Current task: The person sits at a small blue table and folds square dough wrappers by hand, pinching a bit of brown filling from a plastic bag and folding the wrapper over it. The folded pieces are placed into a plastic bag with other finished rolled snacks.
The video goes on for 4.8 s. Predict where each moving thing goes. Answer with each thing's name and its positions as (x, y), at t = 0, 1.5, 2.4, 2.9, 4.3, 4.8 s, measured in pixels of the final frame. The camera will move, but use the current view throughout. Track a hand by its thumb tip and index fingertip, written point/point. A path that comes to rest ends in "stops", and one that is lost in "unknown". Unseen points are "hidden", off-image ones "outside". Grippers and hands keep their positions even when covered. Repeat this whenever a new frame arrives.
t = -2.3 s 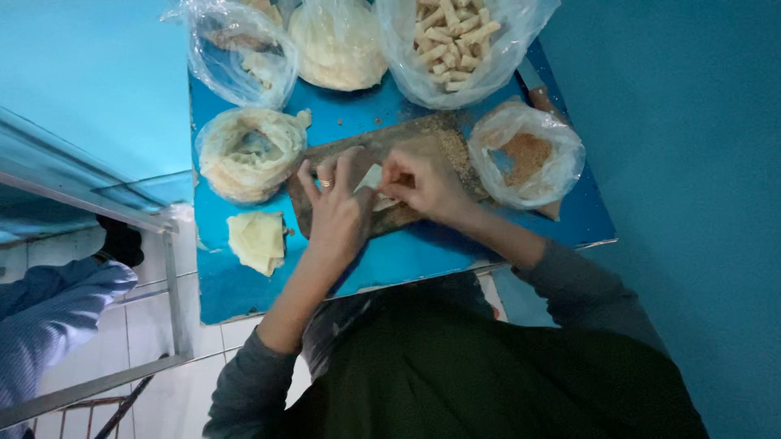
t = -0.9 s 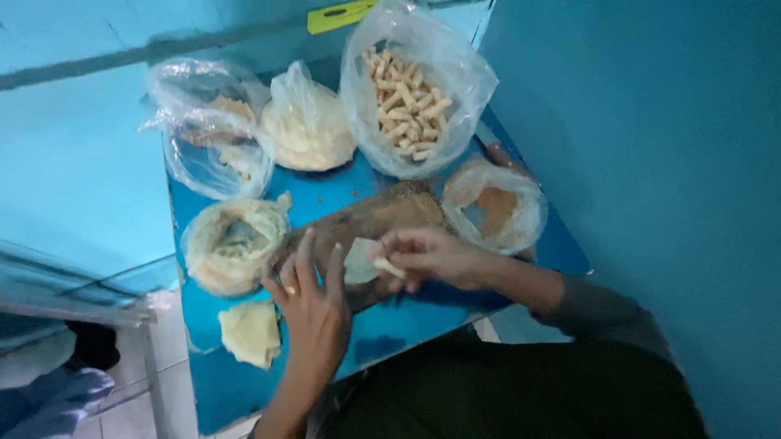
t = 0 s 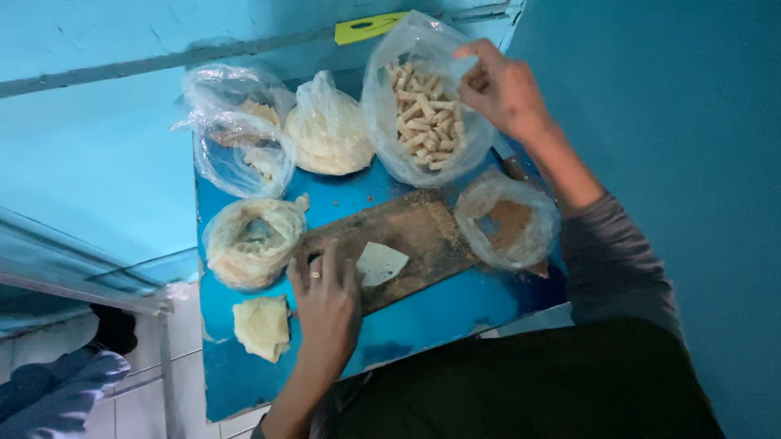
left hand: (356, 277)/(347, 259) (348, 274)/(341, 274) (359, 269)/(351, 268) (362, 264)/(362, 246) (361, 256)/(361, 249) (362, 259)/(362, 242)
right hand: (459, 94)/(459, 60) (489, 223)/(494, 202) (390, 257)/(387, 225) (386, 254)/(383, 223) (378, 254)/(373, 241) (374, 248)/(373, 229)

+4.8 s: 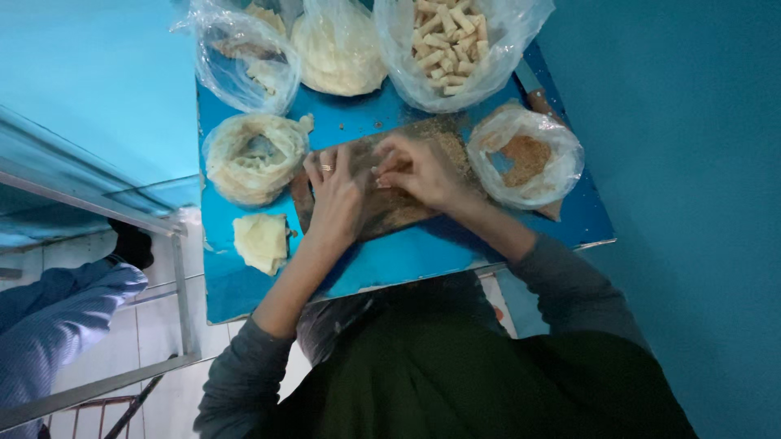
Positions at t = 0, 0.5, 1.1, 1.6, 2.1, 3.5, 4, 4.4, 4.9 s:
pale dough wrapper: (379, 179) (378, 179) (375, 178) (375, 169) (374, 162) (384, 227) (373, 226) hidden hidden
left hand: (367, 190)/(368, 172) (368, 189)/(371, 183) (369, 187)/(370, 174) (345, 176)/(341, 137) (303, 230)/(289, 208) (387, 241)/(383, 227) (384, 232)/(352, 194) (306, 232)/(287, 217) (253, 252)/(235, 240)
right hand: (379, 178)/(379, 158) (375, 180)/(380, 169) (380, 175)/(382, 164) (380, 159)/(375, 147) (380, 164)/(367, 145) (399, 227)/(413, 199) (396, 226)/(392, 192) (452, 70)/(465, 43) (275, 249)/(257, 228)

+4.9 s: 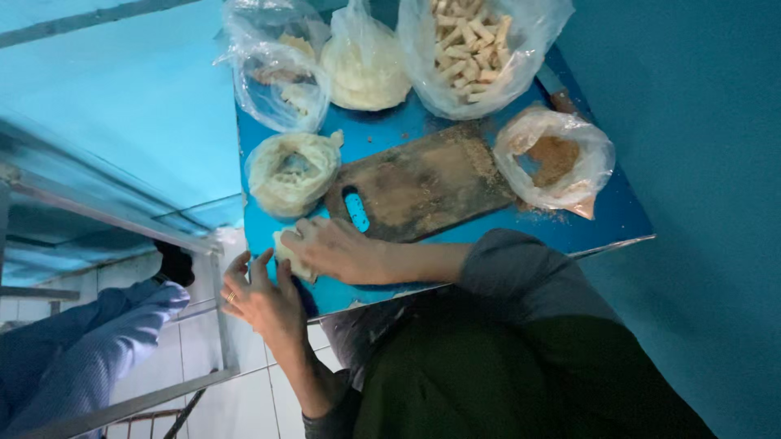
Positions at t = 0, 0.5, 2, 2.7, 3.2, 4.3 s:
pale dough wrapper: (293, 250) (416, 187) (398, 220) (420, 163) (407, 185) hidden
pale dough wrapper: hidden hidden (399, 225) (343, 237) (411, 228) (416, 188)
left hand: (288, 265)/(271, 254) (287, 272)/(268, 265) (367, 234)/(391, 217) (335, 254)/(334, 232) (399, 234)/(388, 205) (407, 215)/(399, 197)
right hand: (309, 260)/(292, 241) (422, 209)/(414, 180) (415, 231)/(413, 217) (427, 193)/(430, 175) (420, 231)/(417, 195) (414, 182)/(406, 145)

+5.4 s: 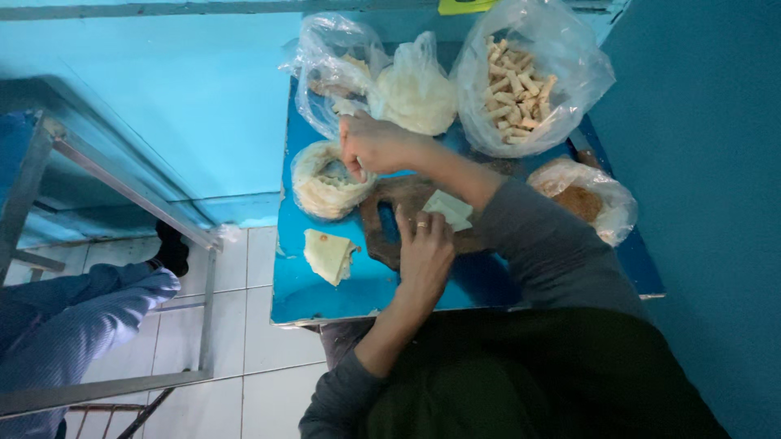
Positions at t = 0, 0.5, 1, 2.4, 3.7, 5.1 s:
left hand: (445, 235)/(437, 223) (433, 246)/(430, 217) (416, 251)/(425, 223) (401, 230)/(390, 228) (415, 227)/(417, 217) (415, 222)/(416, 215)
right hand: (363, 172)/(358, 178) (455, 221)/(433, 203) (502, 219)/(475, 184) (521, 209)/(541, 178) (441, 226)/(448, 189) (433, 218)/(435, 200)

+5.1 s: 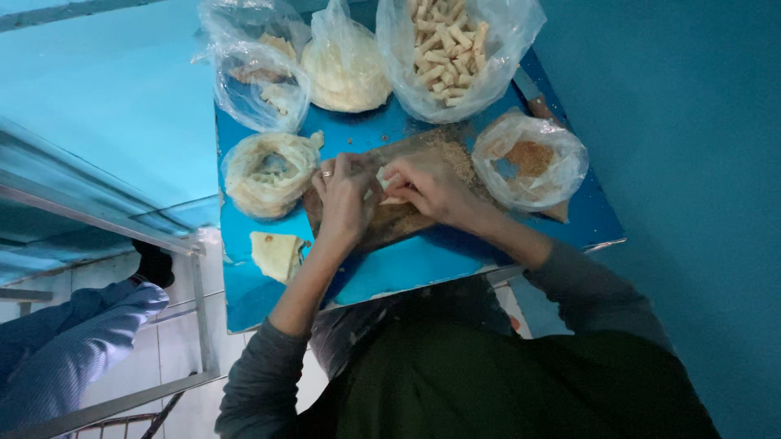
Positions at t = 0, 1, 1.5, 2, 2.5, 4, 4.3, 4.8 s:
pale dough wrapper: (389, 188) (391, 187) (390, 179) (384, 178) (388, 152) hidden hidden hidden
left hand: (377, 200)/(377, 192) (378, 203)/(380, 196) (382, 189)/(378, 176) (369, 174)/(363, 157) (360, 177)/(349, 169) (372, 194)/(358, 177) (370, 193)/(364, 186) (368, 184)/(367, 177)
right hand: (391, 194)/(389, 176) (388, 188)/(390, 170) (392, 184)/(390, 162) (388, 174)/(384, 149) (388, 163)/(388, 132) (407, 186)/(410, 177) (390, 211)/(385, 193) (409, 189)/(408, 156)

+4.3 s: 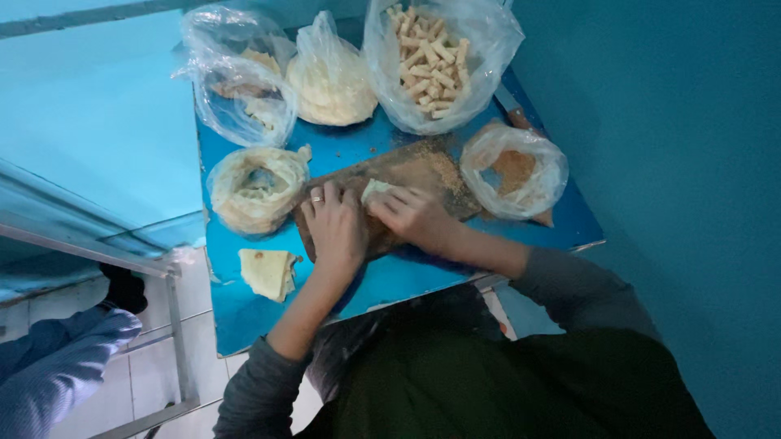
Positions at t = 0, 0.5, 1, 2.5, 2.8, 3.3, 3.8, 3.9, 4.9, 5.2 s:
left hand: (357, 206)/(352, 199) (357, 197)/(355, 190) (371, 203)/(370, 191) (368, 214)/(367, 195) (367, 202)/(363, 190) (363, 192)/(363, 186) (361, 188)/(362, 174) (358, 180)/(355, 162) (334, 222)/(326, 206) (364, 204)/(342, 186)
right hand: (379, 223)/(374, 205) (397, 201)/(395, 167) (397, 195)/(396, 162) (384, 197)/(382, 187) (381, 197)/(385, 188) (383, 200)/(378, 188) (380, 186)/(378, 175) (377, 182)/(374, 173) (376, 185)/(362, 157) (374, 195)/(363, 158)

